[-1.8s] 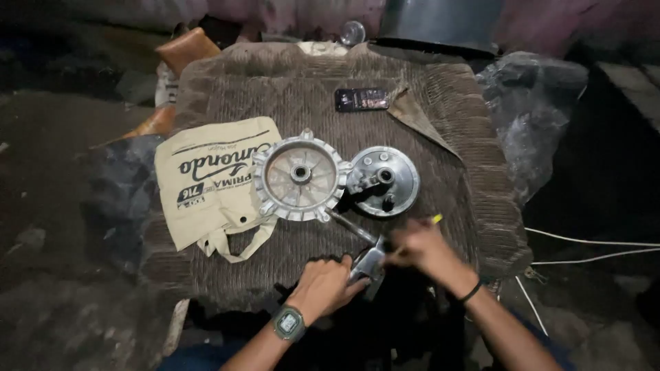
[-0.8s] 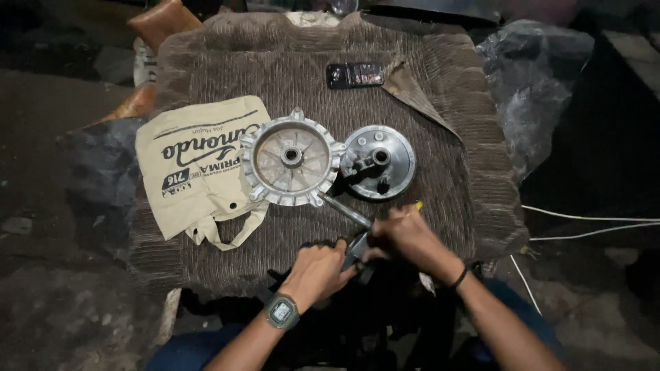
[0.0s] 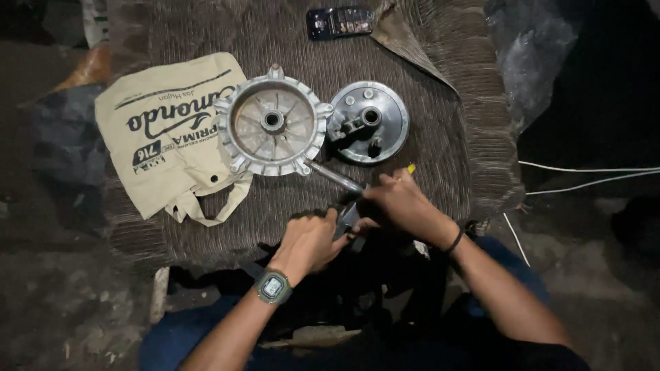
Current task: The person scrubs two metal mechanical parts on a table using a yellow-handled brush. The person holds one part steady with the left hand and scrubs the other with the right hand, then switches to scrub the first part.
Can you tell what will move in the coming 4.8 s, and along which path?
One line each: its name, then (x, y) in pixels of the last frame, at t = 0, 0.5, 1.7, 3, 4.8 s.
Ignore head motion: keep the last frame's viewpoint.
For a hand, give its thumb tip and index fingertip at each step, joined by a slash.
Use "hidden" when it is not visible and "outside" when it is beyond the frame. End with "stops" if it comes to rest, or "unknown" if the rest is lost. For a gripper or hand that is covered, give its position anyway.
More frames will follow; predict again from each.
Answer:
yellow-handled brush: (389, 188) (403, 179) (392, 212) (379, 208) (393, 193)
forked metal bracket with shaft: (350, 214) (357, 209) (365, 204) (359, 190) (355, 192)
left hand: (349, 239)/(329, 216) (355, 237)/(332, 218) (362, 228)/(336, 221) (357, 237)/(325, 201) unknown
right hand: (364, 226)/(369, 203) (384, 201)/(388, 191) (405, 215)/(410, 206) (408, 227)/(385, 209) (400, 230)/(393, 200)

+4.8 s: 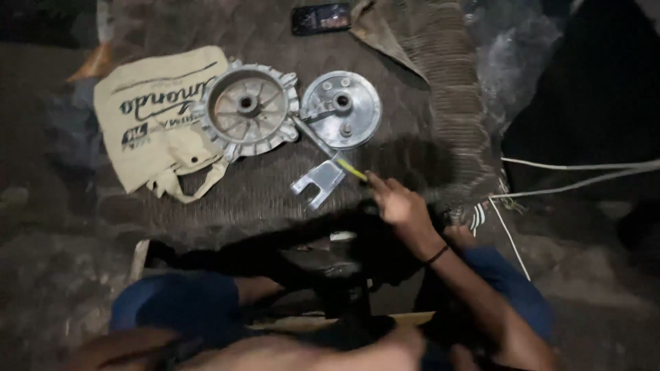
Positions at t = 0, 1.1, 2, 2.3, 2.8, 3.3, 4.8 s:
yellow-handled brush: (363, 177) (342, 195) (354, 186) (340, 196) (337, 200) stops
right hand: (369, 214)/(364, 184) (359, 210)/(349, 205) (361, 196)/(355, 203) (352, 203)/(347, 204) (351, 208)/(349, 205) (356, 204)/(349, 195) (354, 202)/(350, 203)

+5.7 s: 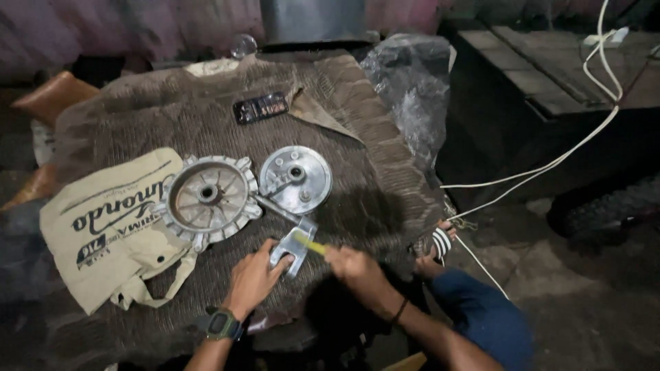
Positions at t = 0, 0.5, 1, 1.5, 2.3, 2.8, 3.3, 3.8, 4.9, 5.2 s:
yellow-handled brush: (321, 249) (319, 251) (313, 259) (319, 263) (324, 247) (323, 244) (321, 248) stops
right hand: (329, 263)/(325, 248) (336, 259)/(329, 265) (339, 265)/(325, 264) (343, 269)/(330, 268) (345, 267)/(330, 260) (340, 263)/(326, 256) (334, 264)/(322, 257) (338, 267)/(326, 264) (341, 264)/(334, 266) (339, 262)/(327, 253)

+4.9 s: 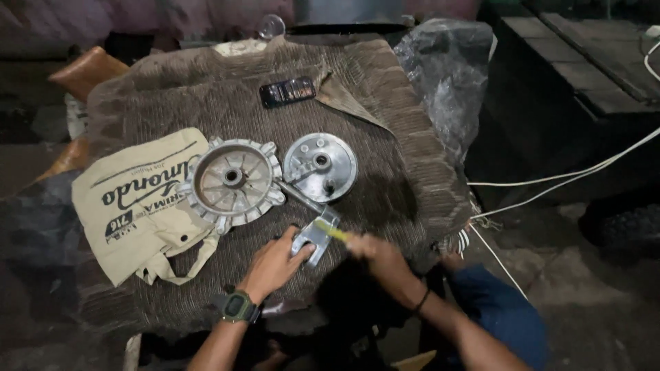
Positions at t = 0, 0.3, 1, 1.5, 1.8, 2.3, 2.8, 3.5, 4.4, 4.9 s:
yellow-handled brush: (342, 237) (339, 240) (340, 234) (338, 239) (333, 251) (337, 243) (340, 236) (337, 240) (327, 247) (332, 244)
right hand: (360, 254)/(353, 255) (358, 251)/(346, 241) (358, 251)/(349, 243) (362, 256)/(342, 244) (355, 260)/(342, 250) (358, 262)/(347, 252) (354, 258)/(348, 259) (361, 257)/(340, 241) (350, 260)/(334, 244) (351, 254)/(341, 250)

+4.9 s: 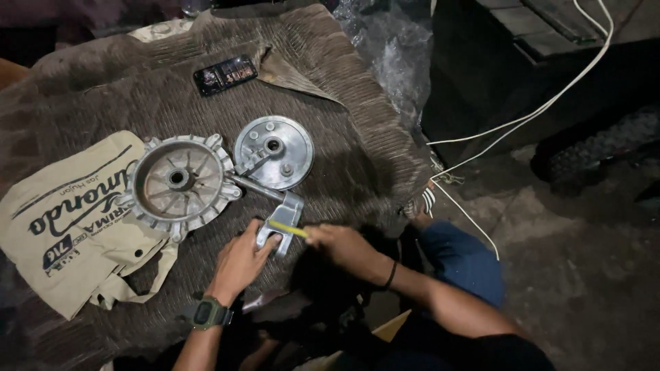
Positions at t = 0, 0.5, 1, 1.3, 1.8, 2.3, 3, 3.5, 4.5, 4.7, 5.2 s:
yellow-handled brush: (300, 233) (302, 229) (298, 232) (297, 236) (300, 232) (307, 222) (304, 228) (308, 214) stops
right hand: (321, 240)/(311, 237) (332, 239)/(308, 232) (326, 241)/(315, 239) (316, 244)/(309, 241) (313, 238)/(299, 227) (318, 234)/(311, 243) (315, 241)/(308, 227) (313, 230)/(320, 226) (312, 234)/(318, 225) (312, 244)/(308, 240) (308, 242)/(310, 239)

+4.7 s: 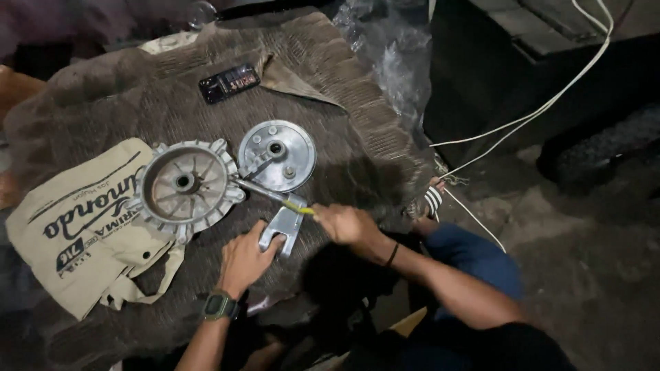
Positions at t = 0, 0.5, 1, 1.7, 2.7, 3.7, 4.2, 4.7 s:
yellow-handled brush: (311, 212) (307, 212) (307, 220) (310, 214) (307, 221) (301, 232) (299, 238) (306, 230)
left hand: (279, 235)/(262, 235) (278, 237)/(262, 235) (280, 239)/(265, 236) (279, 237)/(261, 237) (279, 237)/(262, 238) (277, 242)/(260, 236) (267, 252)/(246, 226) (280, 238)/(267, 226)
right hand: (314, 243)/(310, 239) (310, 240)/(312, 238) (311, 233)/(304, 222) (317, 233)/(316, 227) (321, 233)/(313, 230) (324, 238)/(313, 235) (330, 243)/(305, 237) (315, 237)/(313, 230)

